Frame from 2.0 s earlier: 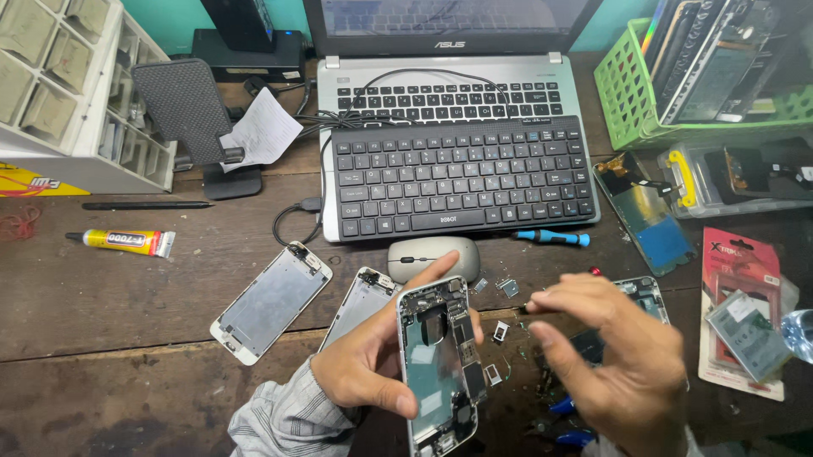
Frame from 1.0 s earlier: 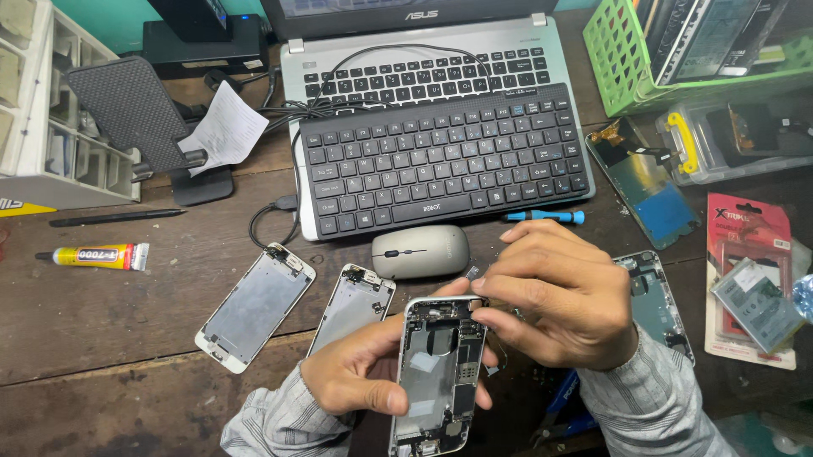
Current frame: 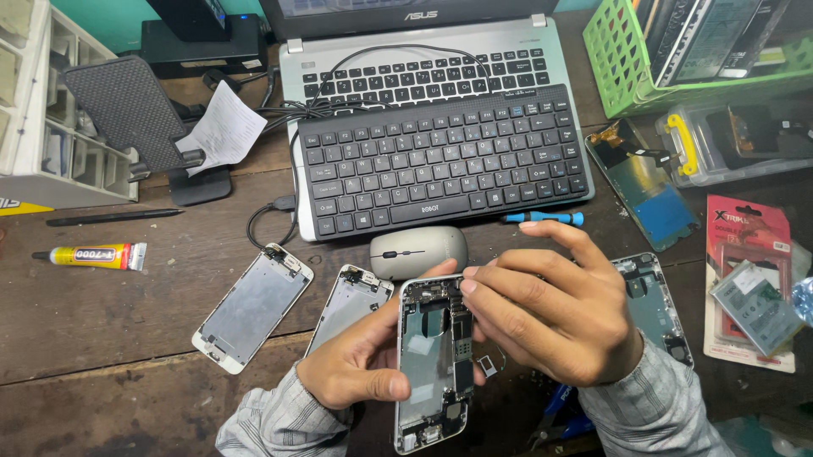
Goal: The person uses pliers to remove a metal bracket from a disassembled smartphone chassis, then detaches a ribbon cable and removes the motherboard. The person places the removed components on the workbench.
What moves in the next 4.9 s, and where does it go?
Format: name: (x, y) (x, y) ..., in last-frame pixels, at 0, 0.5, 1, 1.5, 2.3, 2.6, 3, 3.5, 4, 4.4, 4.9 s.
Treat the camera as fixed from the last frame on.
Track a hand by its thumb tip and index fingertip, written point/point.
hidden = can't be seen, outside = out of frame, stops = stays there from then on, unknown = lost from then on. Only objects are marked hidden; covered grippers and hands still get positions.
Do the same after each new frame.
smartphone chassis with white adhesive patches: (434, 363) (432, 363) (435, 361) (430, 364) (418, 347) (424, 350) (430, 355) (425, 334) (413, 307) (414, 299) (412, 298)
L-shaped phone motherboard: (462, 340) (460, 340) (459, 336) (456, 338) (450, 327) (455, 329) (455, 324) (440, 298) (431, 279) stops
left hand: (402, 387)/(449, 268) (400, 386)/(446, 268) (407, 384)/(451, 267) (396, 383)/(445, 261) (396, 321)/(453, 260) (411, 332)/(467, 275) (421, 345)/(459, 271) (414, 349)/(430, 240) (420, 351)/(391, 228) (433, 351)/(402, 224) (426, 348)/(404, 235)
right hand: (470, 311)/(468, 291) (474, 306)/(467, 291) (464, 273)/(464, 274) (461, 279)/(462, 270) (455, 348)/(419, 367) (446, 361)/(423, 368) (447, 353)/(453, 373) (441, 383)/(438, 343) (439, 310)/(458, 281) (442, 291)/(447, 271) (444, 303)/(455, 285)

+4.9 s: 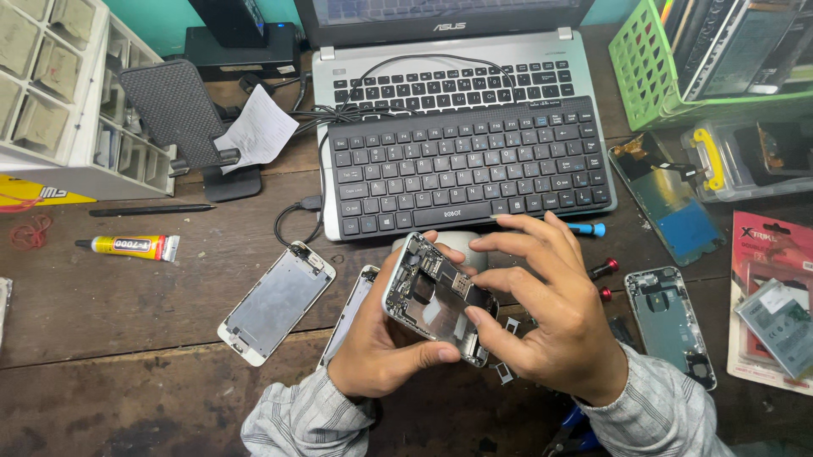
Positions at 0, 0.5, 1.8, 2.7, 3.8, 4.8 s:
L-shaped phone motherboard: (459, 281) (462, 284) (464, 290) (460, 299) (521, 232) (531, 227)
left hand: (452, 350)/(432, 239) (452, 354)/(436, 241) (447, 365)/(420, 231) (446, 363)/(419, 232) (430, 306)/(428, 234) (418, 289)/(397, 235)
right hand: (469, 308)/(481, 290) (478, 309)/(488, 294) (481, 319)/(496, 304) (467, 355)/(492, 331) (535, 252)/(538, 249) (521, 254)/(533, 219)

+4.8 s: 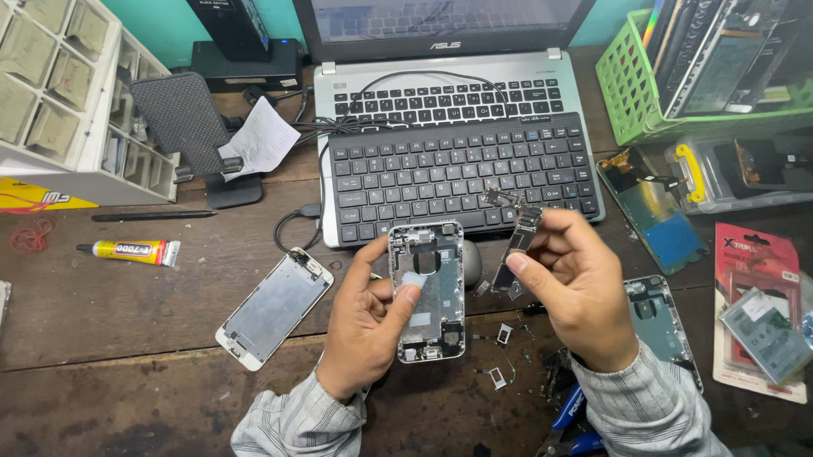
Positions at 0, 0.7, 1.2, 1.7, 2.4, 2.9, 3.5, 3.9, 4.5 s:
smartphone chassis with white adhesive patches: (427, 293) (450, 318) (418, 290) (413, 389) (422, 379) (421, 376) (429, 383) (425, 391) (425, 391)
L-shaped phone motherboard: (522, 234) (498, 238) (528, 217) (554, 203) (599, 191) (753, 310) (700, 336) (694, 332) (536, 252)
plain silver smartphone chassis: (661, 330) (661, 330) (661, 330) (661, 330) (661, 330) (661, 330) (650, 324) (647, 324) (467, 298)
left hand: (414, 293)/(394, 241) (438, 315)/(422, 260) (408, 289)/(384, 239) (401, 381)/(380, 314) (421, 360)/(403, 324) (427, 368)/(400, 332) (404, 353)/(392, 323) (406, 277)/(396, 246) (455, 310)/(467, 276)
right hand: (513, 259)/(524, 227) (488, 273)/(492, 274) (522, 240)/(512, 239) (543, 232)/(532, 228) (589, 217)/(569, 211) (658, 347)/(726, 297) (637, 360)/(695, 314) (634, 363)/(693, 312) (466, 352)/(504, 270)

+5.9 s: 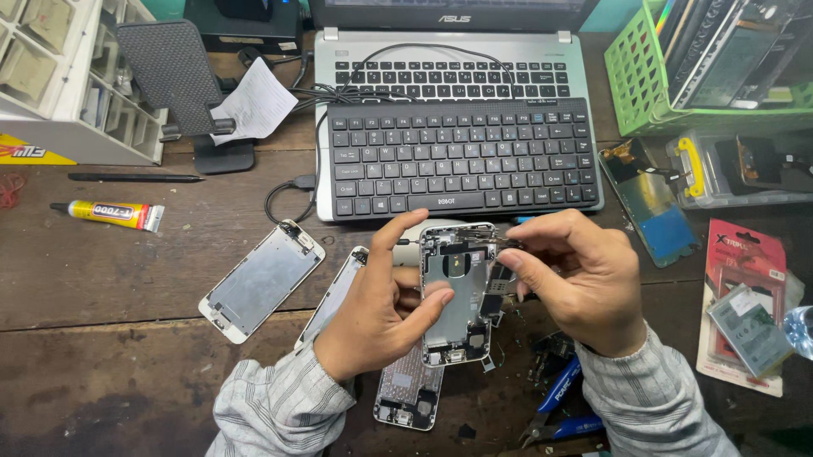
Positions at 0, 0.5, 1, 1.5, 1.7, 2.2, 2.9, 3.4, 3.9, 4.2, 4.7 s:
L-shaped phone motherboard: (500, 264) (533, 249) (510, 246) (487, 262) (481, 261) (480, 261) (495, 254) (499, 253) (499, 254) (469, 274) (469, 275)
plain silver smartphone chassis: (456, 294) (456, 287) (434, 270) (438, 269) (441, 270) (441, 269) (443, 275) (433, 277) (441, 278) stops
left hand: (446, 293)/(425, 215) (442, 286)/(413, 207) (427, 267)/(385, 188) (435, 276)/(390, 198) (434, 277)/(391, 201) (437, 278)/(399, 206) (439, 278)/(427, 231) (416, 267)/(425, 226) (422, 274)/(430, 248) stops
right hand: (501, 256)/(513, 237) (545, 219)/(548, 201) (513, 263)/(507, 204) (489, 261)/(497, 257) (486, 266)/(495, 260) (486, 265)/(501, 264) (498, 251)/(514, 252) (506, 250)/(510, 208) (507, 251)/(510, 207) (474, 274)/(491, 248) (474, 266)/(480, 264)

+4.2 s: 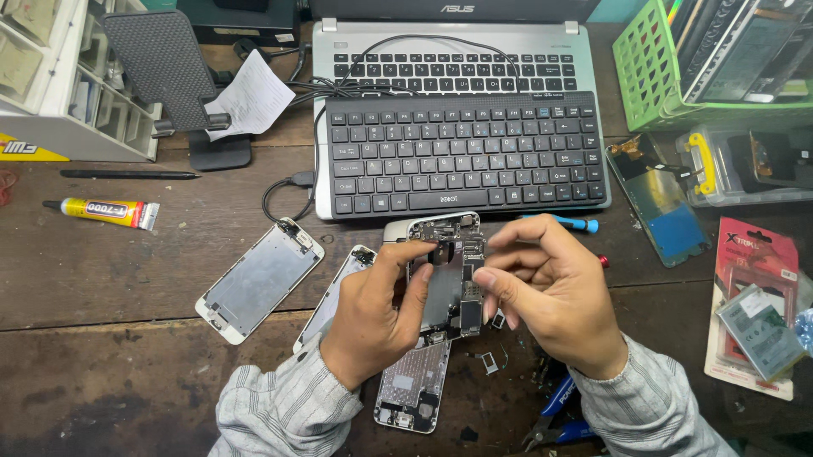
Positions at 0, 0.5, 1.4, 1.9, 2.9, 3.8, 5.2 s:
L-shaped phone motherboard: (473, 274) (473, 275) (472, 273) (460, 261) (483, 246) (471, 263) (582, 210)
plain silver smartphone chassis: (443, 279) (444, 280) (445, 280) (438, 273) (431, 267) (432, 270) (446, 315)
left hand: (426, 272)/(428, 249) (426, 273)/(426, 248) (430, 276)/(430, 251) (428, 270)/(425, 244) (418, 264)/(389, 227) (420, 260)/(378, 207) (448, 301)/(448, 228)
right hand: (478, 275)/(496, 248) (478, 265)/(484, 264) (474, 264)/(481, 267) (448, 303)/(474, 248) (490, 274)/(497, 245) (480, 296)/(487, 247) (586, 236)/(583, 212)

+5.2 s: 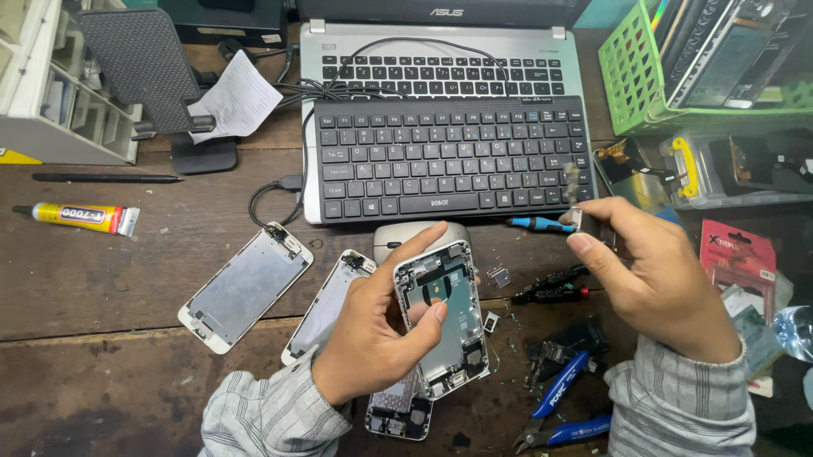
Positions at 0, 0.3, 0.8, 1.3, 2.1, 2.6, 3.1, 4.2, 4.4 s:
L-shaped phone motherboard: (574, 213) (565, 252) (534, 267) (533, 266) (572, 253) (562, 314) (537, 317) (583, 247) (559, 245)
plain silver smartphone chassis: (441, 320) (445, 326) (454, 330) (454, 333) (451, 348) (439, 358) (439, 356) (456, 304) (454, 301)
left hand: (442, 305)/(443, 232) (447, 310)/(456, 241) (455, 322)/(471, 255) (455, 320)/(473, 252) (460, 327)/(474, 255) (442, 328)/(474, 259) (440, 331)/(474, 262) (452, 295)/(440, 236) (453, 294)/(446, 241)
right hand: (578, 239)/(576, 215) (534, 263)/(528, 255) (492, 278)/(492, 278) (493, 279)/(492, 278) (516, 268)/(518, 263) (497, 311)/(540, 321) (491, 308)/(528, 319) (521, 280)/(558, 278) (524, 271)/(542, 280)

